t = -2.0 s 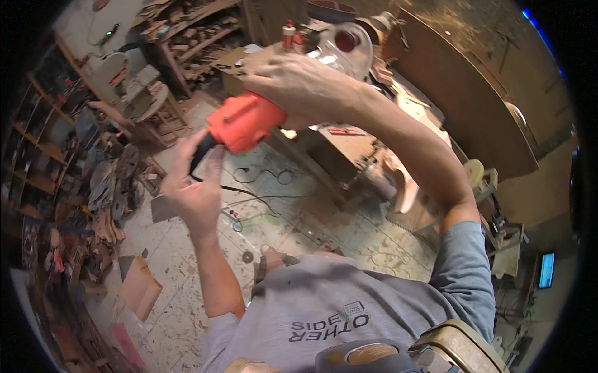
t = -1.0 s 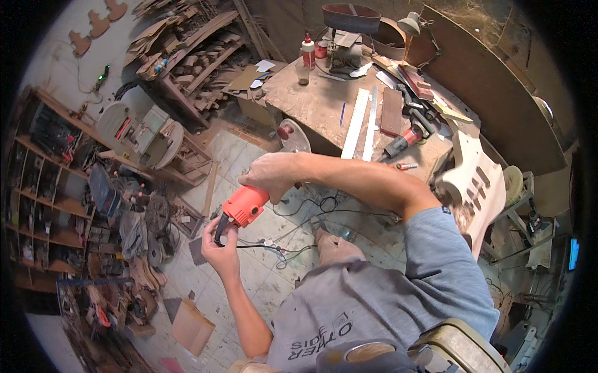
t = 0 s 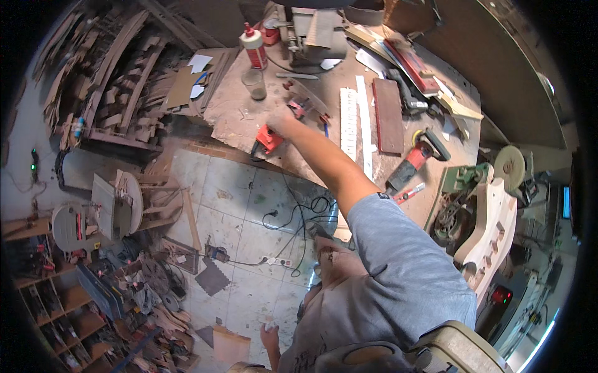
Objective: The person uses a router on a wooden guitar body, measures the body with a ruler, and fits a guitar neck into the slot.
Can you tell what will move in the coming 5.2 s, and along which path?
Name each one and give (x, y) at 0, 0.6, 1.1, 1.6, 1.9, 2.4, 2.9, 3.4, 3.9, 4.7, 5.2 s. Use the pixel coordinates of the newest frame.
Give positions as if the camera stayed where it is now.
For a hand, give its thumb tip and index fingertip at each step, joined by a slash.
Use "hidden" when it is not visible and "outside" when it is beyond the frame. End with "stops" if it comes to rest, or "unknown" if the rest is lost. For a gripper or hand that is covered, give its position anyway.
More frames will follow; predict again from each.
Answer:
orange trim router with clear base: (278, 129) (289, 123) stops
left hand: (279, 327)/(263, 324) (268, 246)/(264, 236) (348, 263)/(348, 255) (408, 288)/(415, 278) (451, 293)/(471, 275) (448, 287)/(459, 280) (458, 275)/(473, 258) (465, 271)/(473, 260) (461, 277)/(470, 268) (465, 271)/(476, 258) (466, 269)/(472, 258)
right hand: (278, 131)/(275, 128) (357, 274)/(356, 264) (468, 275)/(475, 264) (438, 318)/(441, 313) (460, 315)/(463, 311) (471, 306)/(479, 299) (463, 305)/(475, 295) stops

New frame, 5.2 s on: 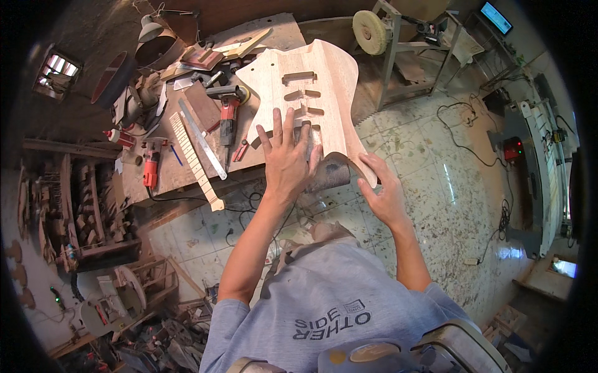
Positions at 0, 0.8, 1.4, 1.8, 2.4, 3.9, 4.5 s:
orange trim router with clear base: (151, 165) (151, 165) (151, 165) (151, 165) (151, 165) (145, 186) (275, 232)
left hand: (314, 146)/(310, 131) (314, 158)/(298, 140) (283, 149)/(295, 139) (283, 149)/(282, 146) (293, 155)/(288, 156) (145, 208)/(128, 191) (253, 249)/(272, 234)
right hand: (363, 181)/(363, 156) (360, 181)/(360, 154) (360, 180)/(362, 153) (357, 180)/(359, 153) (366, 180)/(376, 155) (268, 274)/(265, 250) (267, 259)/(275, 218)

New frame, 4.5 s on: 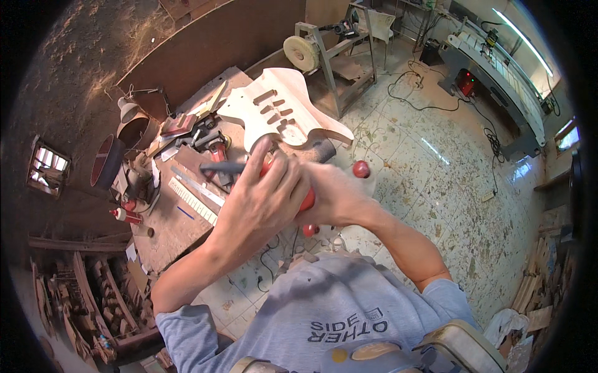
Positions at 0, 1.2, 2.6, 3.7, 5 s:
orange trim router with clear base: (297, 191) (313, 98) (321, 105) (319, 101) (322, 96)
left hand: (284, 195)/(294, 171) (274, 129)/(267, 111) (282, 135)/(285, 121) (278, 132)/(282, 118) (282, 129)/(281, 107)
right hand: (299, 213)/(292, 178) (290, 110)/(300, 99) (291, 116)/(301, 111) (289, 111)/(300, 107) (295, 105)/(304, 103)

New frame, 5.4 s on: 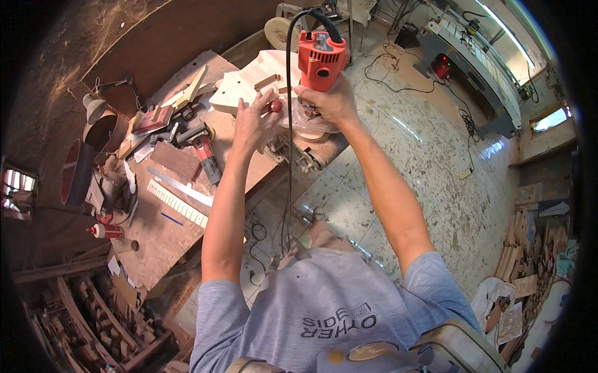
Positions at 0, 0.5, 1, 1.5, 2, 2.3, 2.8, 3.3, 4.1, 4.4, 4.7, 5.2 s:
orange trim router with clear base: (320, 77) (312, 72) (321, 82) (334, 89) (339, 93) (335, 89) (318, 76) (309, 73) (301, 74) (296, 73) (291, 75) (300, 78)
left hand: (278, 113)/(272, 88) (273, 110)/(264, 87) (277, 119)/(275, 102) (285, 127)/(286, 109) (287, 129)/(288, 111) (287, 125)/(284, 105) (276, 114)/(269, 93) (269, 111)/(262, 91) (267, 113)/(256, 96) (258, 114)/(252, 94) (258, 117)/(248, 99) (263, 120)/(255, 101)
right hand: (298, 89)/(309, 82) (291, 85)/(303, 74) (300, 95)/(310, 89) (310, 106)/(320, 92) (314, 109)/(324, 98) (310, 105)/(321, 92) (296, 88)/(308, 81) (289, 85)/(301, 72) (281, 87)/(296, 70) (278, 86)/(290, 70) (272, 89)/(285, 72) (279, 94)/(292, 75)

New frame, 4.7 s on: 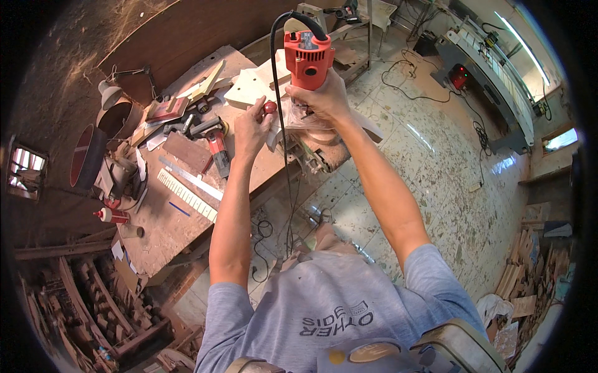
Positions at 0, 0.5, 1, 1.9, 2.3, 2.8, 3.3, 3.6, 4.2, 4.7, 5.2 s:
orange trim router with clear base: (307, 76) (316, 80) (328, 84) (331, 80) (327, 85) (336, 84) (338, 86) (337, 92) (346, 94) (336, 90) (336, 96)
left hand: (273, 115)/(264, 97) (277, 118)/(271, 99) (287, 122)/(279, 105) (287, 118)/(286, 103) (283, 122)/(282, 108) (292, 120)/(290, 106) (291, 120)/(290, 107) (289, 126)/(289, 112) (295, 127)/(293, 112) (288, 123)/(287, 111) (288, 127)/(287, 114)
right hand: (288, 89)/(301, 73) (294, 94)/(308, 76) (304, 98)/(317, 81) (310, 92)/(321, 84) (305, 98)/(318, 86) (314, 96)/(326, 87) (316, 97)/(328, 87) (314, 107)/(325, 95) (321, 110)/(333, 95) (315, 101)/(326, 93) (310, 109)/(322, 105)

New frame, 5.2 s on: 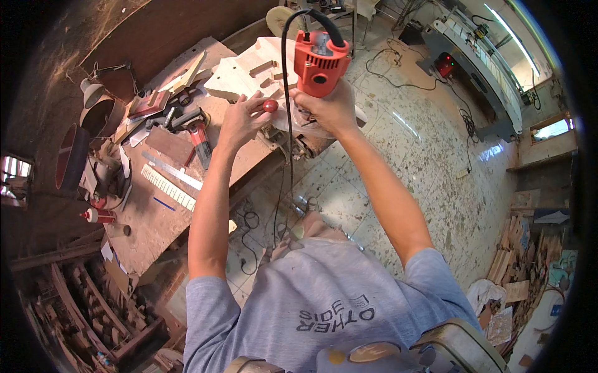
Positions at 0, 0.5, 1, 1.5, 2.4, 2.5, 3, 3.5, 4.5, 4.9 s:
orange trim router with clear base: (318, 80) (323, 81) (302, 71) (293, 66) (302, 81) (303, 78) (315, 82) (301, 65) (435, 142) (436, 144)
left hand: (270, 113)/(269, 100) (271, 115)/(271, 102) (259, 109)/(257, 96) (255, 107)/(253, 94) (259, 116)/(256, 103) (257, 117)/(255, 103) (267, 118)/(266, 105) (258, 108)/(257, 97) (307, 154)/(318, 143) (322, 152)/(322, 138)
right hand: (291, 92)/(303, 89) (296, 93)/(309, 89) (282, 86)/(295, 75) (271, 78)/(286, 63) (276, 96)/(288, 81) (277, 93)/(289, 78) (288, 97)/(300, 89) (277, 80)/(288, 69) (408, 153)/(431, 131) (406, 153)/(429, 134)

